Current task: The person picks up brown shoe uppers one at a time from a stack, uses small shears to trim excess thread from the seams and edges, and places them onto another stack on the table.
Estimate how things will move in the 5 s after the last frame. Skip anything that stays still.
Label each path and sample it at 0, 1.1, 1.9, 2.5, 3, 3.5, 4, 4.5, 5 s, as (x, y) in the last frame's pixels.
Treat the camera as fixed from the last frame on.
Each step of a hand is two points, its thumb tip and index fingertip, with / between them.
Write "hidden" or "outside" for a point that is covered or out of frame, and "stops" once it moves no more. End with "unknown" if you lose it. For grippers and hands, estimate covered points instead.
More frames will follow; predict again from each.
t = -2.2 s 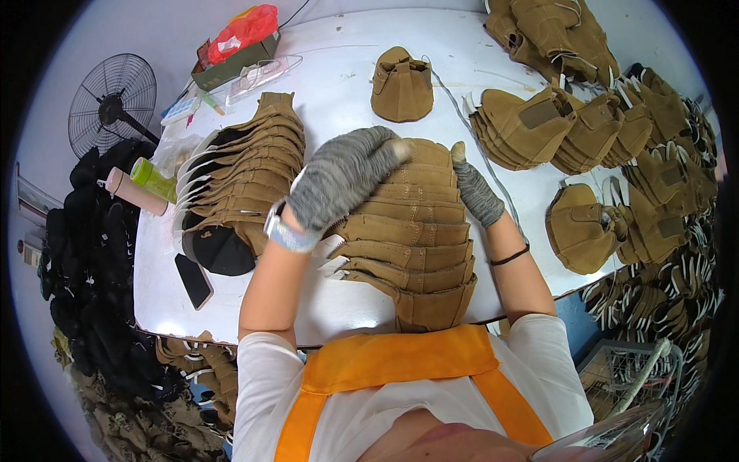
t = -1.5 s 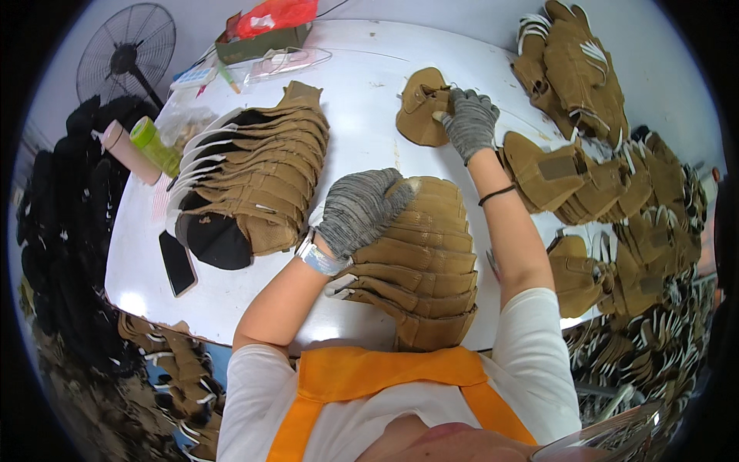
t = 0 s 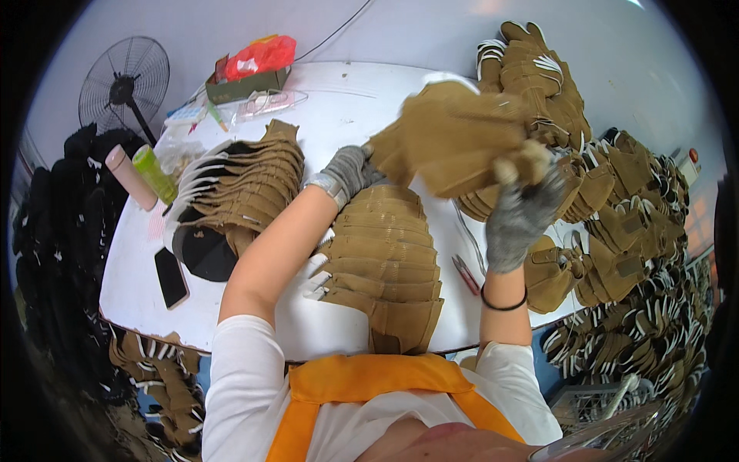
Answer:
brown shoe upper with white toe: (462, 136) (450, 200) (448, 211) (446, 212) (441, 204) (446, 203) (444, 204) (445, 215) (456, 223)
brown shoe upper: (390, 156) hidden (386, 171) stops
left hand: (369, 138)/(382, 140) (424, 156)/(436, 162) (400, 259)/(405, 260) (426, 258)/(423, 249) (431, 246)/(426, 240) (436, 266)/(432, 250) (434, 265)/(436, 256) (447, 269)/(435, 260) (450, 289)/(441, 272)
right hand: (493, 164)/(526, 145) (435, 236)/(449, 226) (435, 271)/(433, 261) (424, 254)/(439, 221) (505, 272)/(514, 255) (503, 243)/(503, 218) (518, 212)/(507, 187) (447, 272)/(446, 253) (577, 217)/(572, 194)

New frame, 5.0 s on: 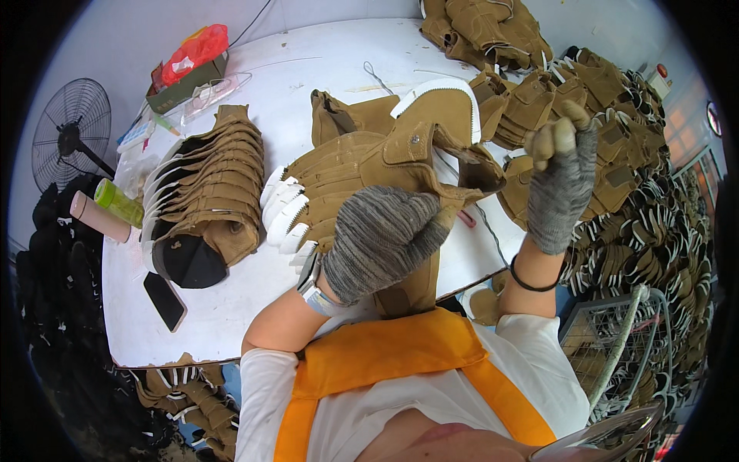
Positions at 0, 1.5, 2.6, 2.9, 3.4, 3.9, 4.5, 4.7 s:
brown shoe upper with white toe: (436, 148) (452, 97) (334, 115) (339, 115) (298, 114) (287, 125) (306, 125) (309, 122)
pink thread snips: (465, 217) (465, 217) (465, 217) (465, 217) (465, 217) (456, 183) (495, 130) (490, 129)
left hand: (446, 226)/(431, 211) (380, 156)/(351, 115) (414, 182)/(398, 149) (418, 188)/(402, 155) (381, 166)/(358, 136) (390, 170)/(368, 138) (407, 185)/(399, 154) (406, 187)/(399, 154)
right hand: (563, 126)/(553, 103) (558, 146)/(550, 114) (467, 137)/(478, 111) (467, 144)/(468, 133) (460, 190)/(466, 176) (451, 183)/(456, 177) (487, 157)/(490, 134) (479, 157)/(485, 134)

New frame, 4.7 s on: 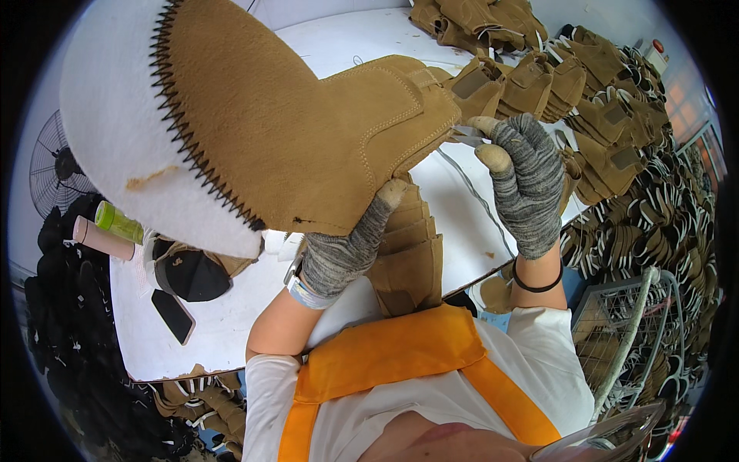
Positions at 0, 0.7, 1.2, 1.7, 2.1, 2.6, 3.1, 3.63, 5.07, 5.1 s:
brown shoe upper with white toe: (289, 133) (304, 130) (301, 129) (311, 124) (320, 119) (325, 123) (308, 117) (402, 102) (369, 55) (367, 55)
pink thread snips: (471, 137) (479, 138) (481, 135) (467, 141) (471, 141) (469, 141) (446, 198) hidden (448, 197) (448, 197)
left hand: (397, 191)/(386, 157) (401, 195)/(386, 160) (401, 197)/(382, 159) (398, 197)/(376, 159) (400, 187)/(377, 153) (401, 187)/(379, 154) (322, 141)/(338, 125) (447, 168)/(435, 134) (337, 114)/(327, 102) (328, 119)/(318, 107)
right hand: (473, 153)/(479, 127) (478, 164)/(486, 124) (480, 157)/(486, 119) (472, 162)/(476, 127) (470, 160)/(474, 129) (475, 155)/(479, 123) (449, 203)/(451, 190) (454, 169)/(462, 130) (395, 66)/(408, 51) (394, 64)/(405, 49)

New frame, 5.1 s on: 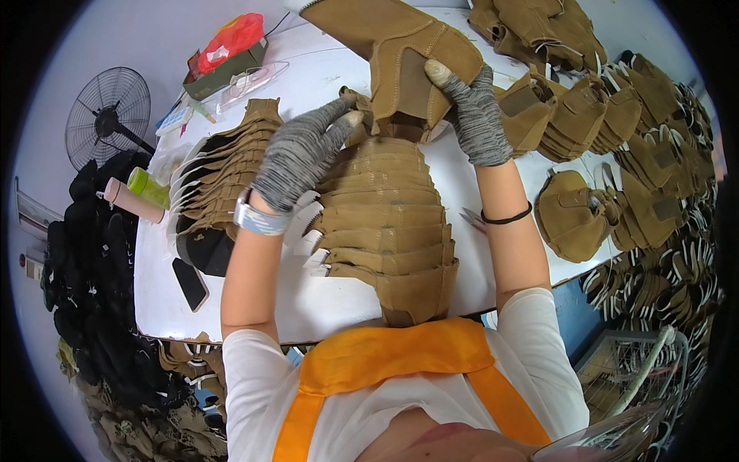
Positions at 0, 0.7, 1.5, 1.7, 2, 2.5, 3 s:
brown shoe upper with white toe: (406, 58) (353, 98) (393, 57) (368, 53) (343, 114) (363, 125) (384, 133)
brown shoe upper: (360, 115) (360, 96) (361, 75) stops
left hand: (357, 123)/(350, 107) (355, 155)/(346, 162) (354, 152)/(345, 162) (351, 154)/(342, 166) (353, 151)/(344, 165) (360, 115)/(339, 98) (378, 130)/(367, 123)
right hand: (431, 72)/(449, 55) (372, 108)/(399, 81) (397, 85)/(427, 69) (384, 85)/(406, 58) (390, 112)/(398, 113) (394, 110)/(412, 147) (417, 118)/(412, 134)

